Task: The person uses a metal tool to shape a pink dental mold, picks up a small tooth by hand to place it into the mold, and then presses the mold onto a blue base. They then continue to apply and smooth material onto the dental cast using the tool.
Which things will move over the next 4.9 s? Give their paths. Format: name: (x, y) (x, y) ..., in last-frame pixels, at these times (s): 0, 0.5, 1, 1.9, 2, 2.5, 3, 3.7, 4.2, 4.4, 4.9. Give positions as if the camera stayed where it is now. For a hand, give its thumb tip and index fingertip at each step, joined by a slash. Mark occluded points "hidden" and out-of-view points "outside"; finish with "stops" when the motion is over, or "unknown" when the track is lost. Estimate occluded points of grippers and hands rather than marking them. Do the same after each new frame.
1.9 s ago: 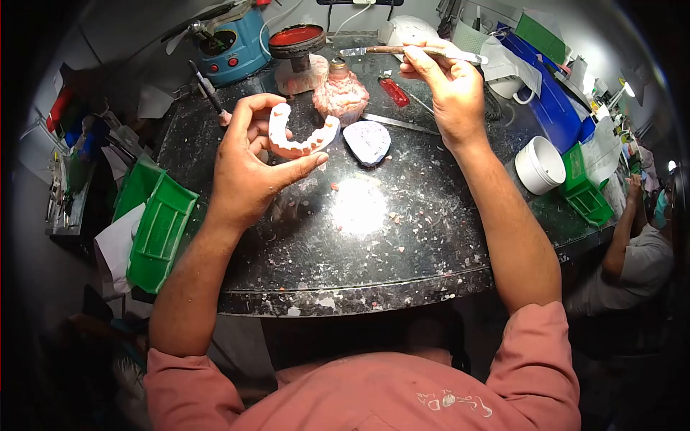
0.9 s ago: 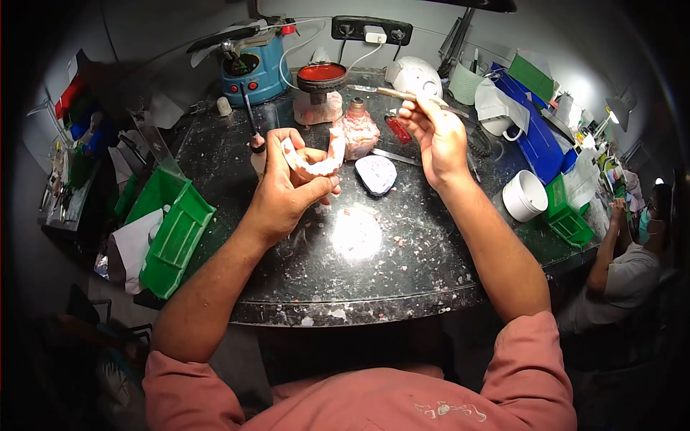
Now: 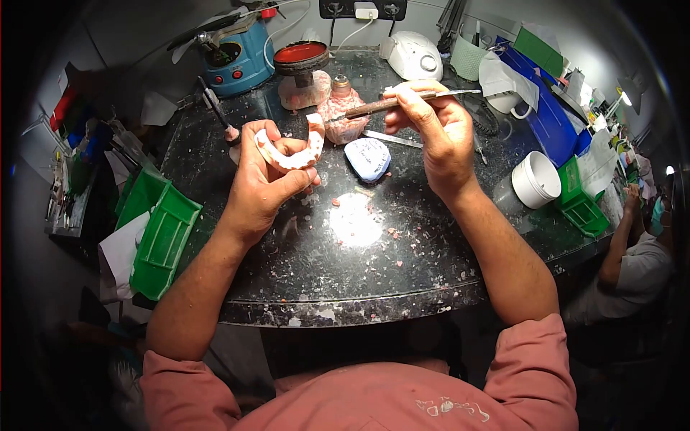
metal wax knife with brown handle: (397, 102) (397, 103) (403, 102) (372, 29) (385, 36) (404, 104) (405, 113) (408, 109) (416, 101) (419, 53) (401, 34)
left hand: (309, 174)/(282, 135) (310, 175)/(280, 134) (307, 173)/(284, 126) (297, 179)/(297, 115) (288, 176)/(295, 116) (280, 164)/(289, 114) (278, 165)/(287, 114) (279, 168)/(281, 109) (284, 169)/(285, 103) (294, 168)/(284, 101) (301, 171)/(282, 127)
right hand: (407, 97)/(396, 93) (414, 95)/(399, 94) (417, 95)/(400, 92) (369, 22)/(361, 27) (405, 28)/(389, 32) (414, 96)/(400, 96) (401, 111)/(393, 107) (408, 104)/(402, 99) (424, 95)/(415, 89) (436, 50)/(421, 43) (406, 32)/(392, 32)

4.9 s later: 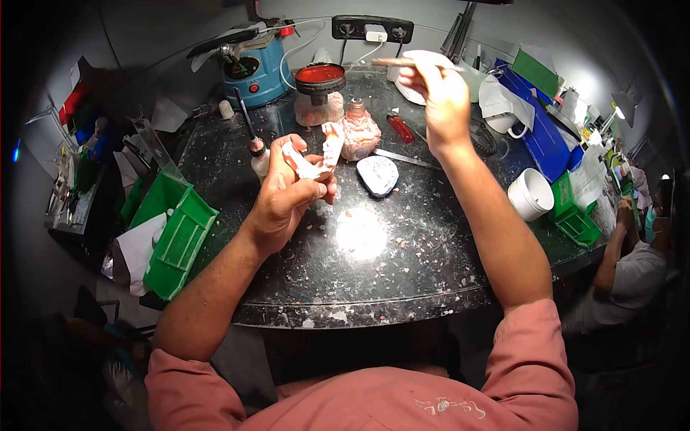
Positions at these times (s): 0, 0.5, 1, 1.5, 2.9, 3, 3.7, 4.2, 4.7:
metal wax knife with brown handle: (414, 64) (428, 107) (427, 124) (431, 122) (421, 119) (422, 121) (389, 53) (414, 98) (404, 125)
left hand: (325, 182)/(306, 142) (331, 189)/(313, 146) (330, 190)/(314, 146) (328, 189)/(314, 146) (313, 164)/(319, 139) (312, 165)/(316, 139) (332, 189)/(305, 137) (334, 180)/(292, 110) (340, 184)/(301, 113)
right hand: (419, 62)/(405, 61) (449, 97)/(430, 95) (430, 116)/(420, 110) (433, 116)/(424, 109) (426, 120)/(420, 112) (428, 119)/(422, 114) (392, 53)/(385, 51) (432, 93)/(418, 92) (415, 120)/(408, 114)

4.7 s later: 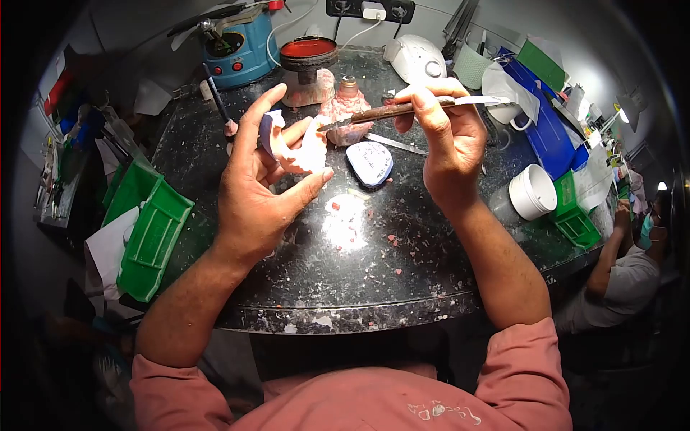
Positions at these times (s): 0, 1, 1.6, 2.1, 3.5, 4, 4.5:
pink horseshoe-shaped dental mold: (299, 155) (300, 157) (297, 142) (267, 117) (330, 177) (329, 187) (333, 182)
metal wax knife with brown handle: (410, 108) (407, 115) (446, 150) (450, 173) stops
small artificial tooth: hidden hidden hidden hidden (391, 152) (368, 192) (393, 152)
left hand: (326, 176)/(282, 91) (324, 178)/(273, 84) (306, 146)/(284, 103) (261, 124)/(261, 84) (325, 176)/(330, 137) (344, 201)/(339, 142) (338, 189)/(336, 143)
right hand: (419, 104)/(411, 96) (412, 109)/(404, 106) (427, 124)/(441, 130) (326, 160)/(326, 152) (401, 167)/(392, 141) (377, 204)/(374, 186) (402, 165)/(391, 142)

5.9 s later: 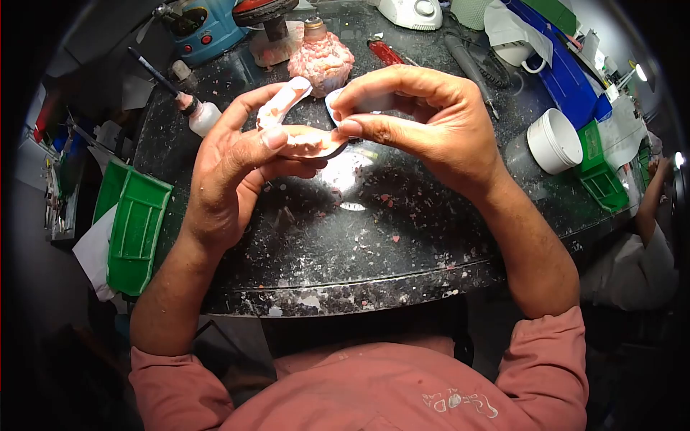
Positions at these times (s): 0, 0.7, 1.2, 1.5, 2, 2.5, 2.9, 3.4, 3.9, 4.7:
pink horseshoe-shaped dental mold: (291, 131) (288, 136) (292, 136) (292, 135) (293, 139) (263, 128) (291, 171) (293, 196) stops
small artificial tooth: (337, 134) (335, 145) (335, 147) (333, 144) (333, 152) (323, 112) (323, 129) (314, 147) stops
left hand: (278, 132)/(292, 92) (298, 149)/(302, 92) (296, 143)/(296, 92) (295, 136)/(298, 93) (302, 146)/(303, 101) (281, 161)/(240, 57) (329, 195)/(303, 112) (288, 139)/(316, 121) (294, 144)/(319, 119) (290, 147)/(315, 124)
right hand: (357, 131)/(345, 105) (349, 156)/(338, 133) (354, 145)/(344, 137) (353, 145)/(343, 136) (352, 156)/(343, 141) (370, 128)/(346, 82) (348, 127)/(330, 109) (344, 139)/(324, 117) (343, 139)/(325, 118) (344, 144)/(325, 124)

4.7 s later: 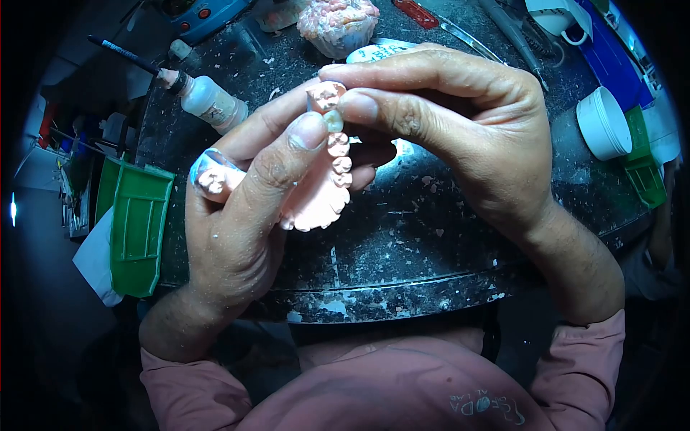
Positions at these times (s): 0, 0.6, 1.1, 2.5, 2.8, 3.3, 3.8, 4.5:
pink horseshoe-shaped dental mold: (308, 194) (309, 190) (275, 152) outside outside outside outside outside
dental cast with blue base: (379, 52) (379, 52) (379, 52) (379, 52) (434, 98) (409, 100) (365, 101) outside
left hand: (294, 119)/(333, 87) (296, 118)/(332, 92) (178, 76)/(330, 93) (370, 105)/(355, 45) (418, 120)/(390, 54) (377, 106)/(351, 58) (387, 138)/(358, 61) (232, 32)/outside
right hand: (379, 112)/(348, 83) (374, 106)/(344, 83) (368, 108)/(342, 88) outside outside unknown

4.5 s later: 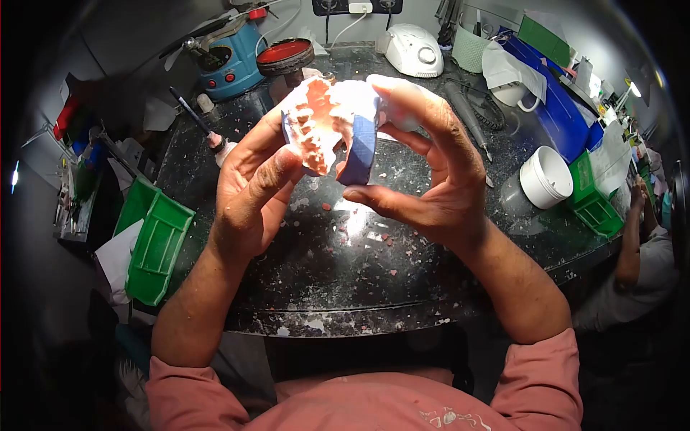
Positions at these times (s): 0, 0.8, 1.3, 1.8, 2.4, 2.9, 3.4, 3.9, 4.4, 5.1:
pink horseshoe-shaped dental mold: (356, 129) (353, 133) (337, 168) (360, 188) (355, 189) (347, 215) (352, 233) (388, 257) (390, 256) (349, 180)
dental cast with blue base: (307, 125) (318, 131) (318, 137) (342, 142) (341, 151) (340, 168) (331, 188) (331, 201) (333, 200) (342, 139)
left hand: (292, 154)/(309, 94) (317, 168)/(314, 102) (332, 177)/(311, 114) (346, 224)/(318, 112) (319, 193)/(318, 132) (351, 226)/(303, 132) (352, 246)/(292, 138) (349, 256)/(295, 140) (348, 256)/(289, 137) (337, 207)/(308, 116)
right hand: (355, 196)/(385, 90) (356, 203)/(368, 101) (343, 207)/(351, 106) (364, 214)/(382, 110) (362, 205)/(366, 129) (360, 250)/(390, 111) (355, 241)/(363, 149) (349, 251)/(354, 159) (353, 252)/(354, 158) (368, 214)/(382, 112)

